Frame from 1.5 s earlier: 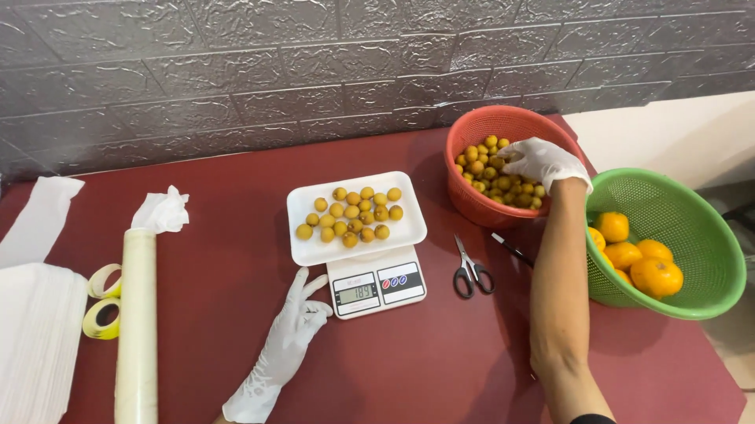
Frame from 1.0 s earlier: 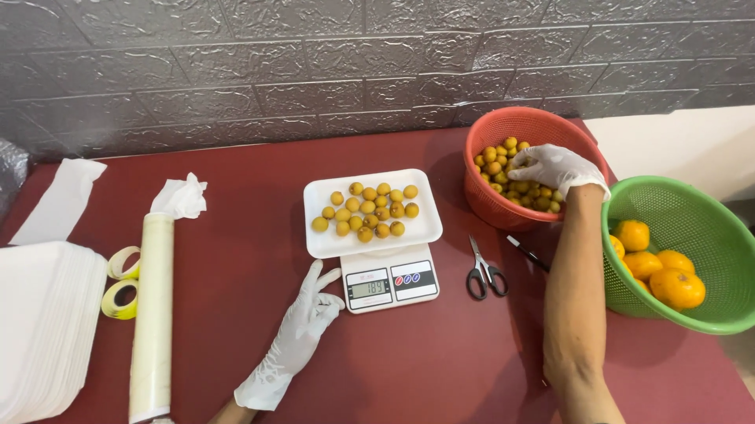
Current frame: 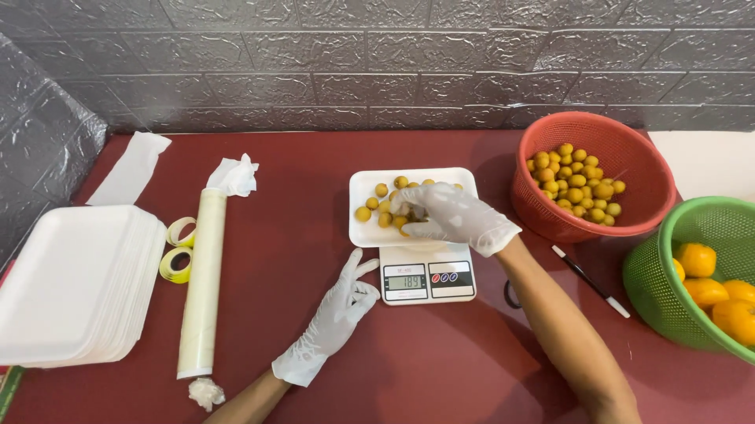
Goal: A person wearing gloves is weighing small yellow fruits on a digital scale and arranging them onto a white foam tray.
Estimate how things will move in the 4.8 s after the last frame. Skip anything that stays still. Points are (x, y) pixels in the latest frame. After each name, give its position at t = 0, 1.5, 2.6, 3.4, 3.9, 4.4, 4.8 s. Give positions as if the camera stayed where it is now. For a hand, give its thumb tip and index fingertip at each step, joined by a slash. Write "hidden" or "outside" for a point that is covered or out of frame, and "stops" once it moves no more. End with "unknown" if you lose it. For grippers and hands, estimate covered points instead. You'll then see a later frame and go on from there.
white foam tray of small yellow fruits: (414, 206) (414, 206) (416, 205) (374, 240) (362, 232) (337, 221) (330, 217)
white digital kitchen scale: (426, 252) (426, 252) (426, 252) (426, 252) (426, 252) (421, 246) (410, 205)
small round yellow fruit: (400, 221) (390, 230) (390, 230) (329, 271) (308, 263) (282, 252) (274, 249)
left hand: (371, 295)/(359, 250) (371, 291)/(358, 248) (346, 266)/(339, 232) (302, 241)/(323, 233) (291, 237)/(305, 229) (266, 227)/(277, 222) (258, 223)/(270, 219)
right hand: (405, 231)/(396, 218) (557, 157)/(556, 158) (457, 181)/(459, 158) (427, 196)/(423, 183) (441, 183)/(438, 163) (431, 308)/(438, 230) (412, 260)/(423, 209)

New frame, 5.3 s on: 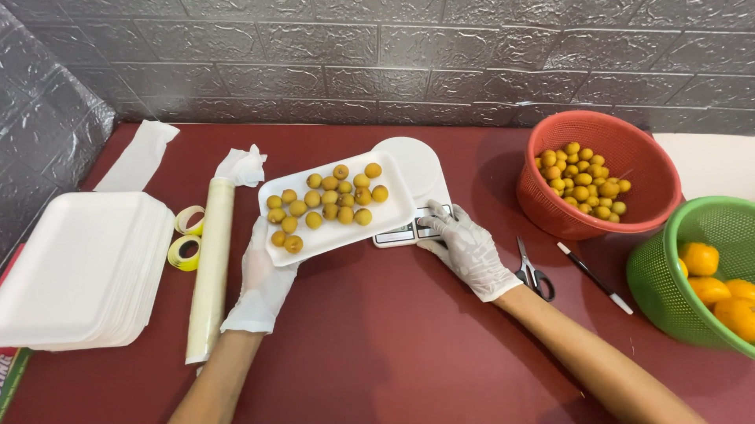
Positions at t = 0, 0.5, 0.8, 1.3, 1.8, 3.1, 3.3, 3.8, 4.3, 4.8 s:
white foam tray of small yellow fruits: (336, 208) (344, 215) (357, 221) (403, 258) (422, 279) stops
white digital kitchen scale: (418, 193) (422, 183) (451, 161) stops
small round yellow fruit: (293, 244) (301, 244) (313, 252) (357, 279) hidden hidden hidden hidden hidden hidden
left hand: (266, 216)/(274, 212) (274, 219)/(283, 215) (287, 222)/(300, 220) (330, 244)/(345, 242) (373, 274)/(357, 250) (400, 300)/(394, 254) (408, 307)/(396, 252) (410, 295)/(402, 249) (413, 310)/(420, 261) (386, 292)/(387, 239)
right hand: (421, 247)/(420, 222) (426, 232)/(436, 204) (455, 210)/(462, 186) (458, 239)/(458, 221) (467, 277)/(465, 253) (416, 317)/(406, 257) (418, 309)/(404, 259) (405, 309)/(391, 254) (415, 319)/(412, 253) (450, 293)/(454, 238)

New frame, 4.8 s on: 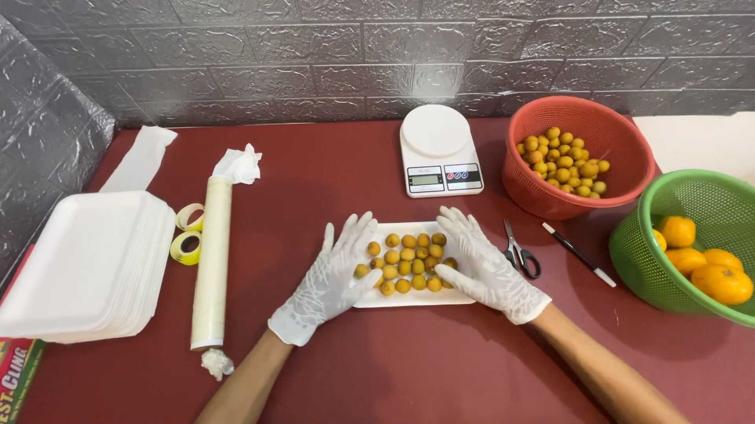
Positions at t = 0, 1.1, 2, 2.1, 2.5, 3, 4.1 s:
left hand: (377, 276)/(375, 224) (386, 296)/(379, 241) (364, 266)/(354, 221) (356, 259)/(346, 220) (351, 257)/(349, 223) (347, 257)/(354, 229) (353, 267)/(351, 258)
right hand: (436, 272)/(437, 219) (430, 299)/(425, 224) (470, 270)/(472, 227) (472, 267)/(466, 233) (429, 208)/(412, 189) (434, 201)/(415, 187) (470, 291)/(470, 268)

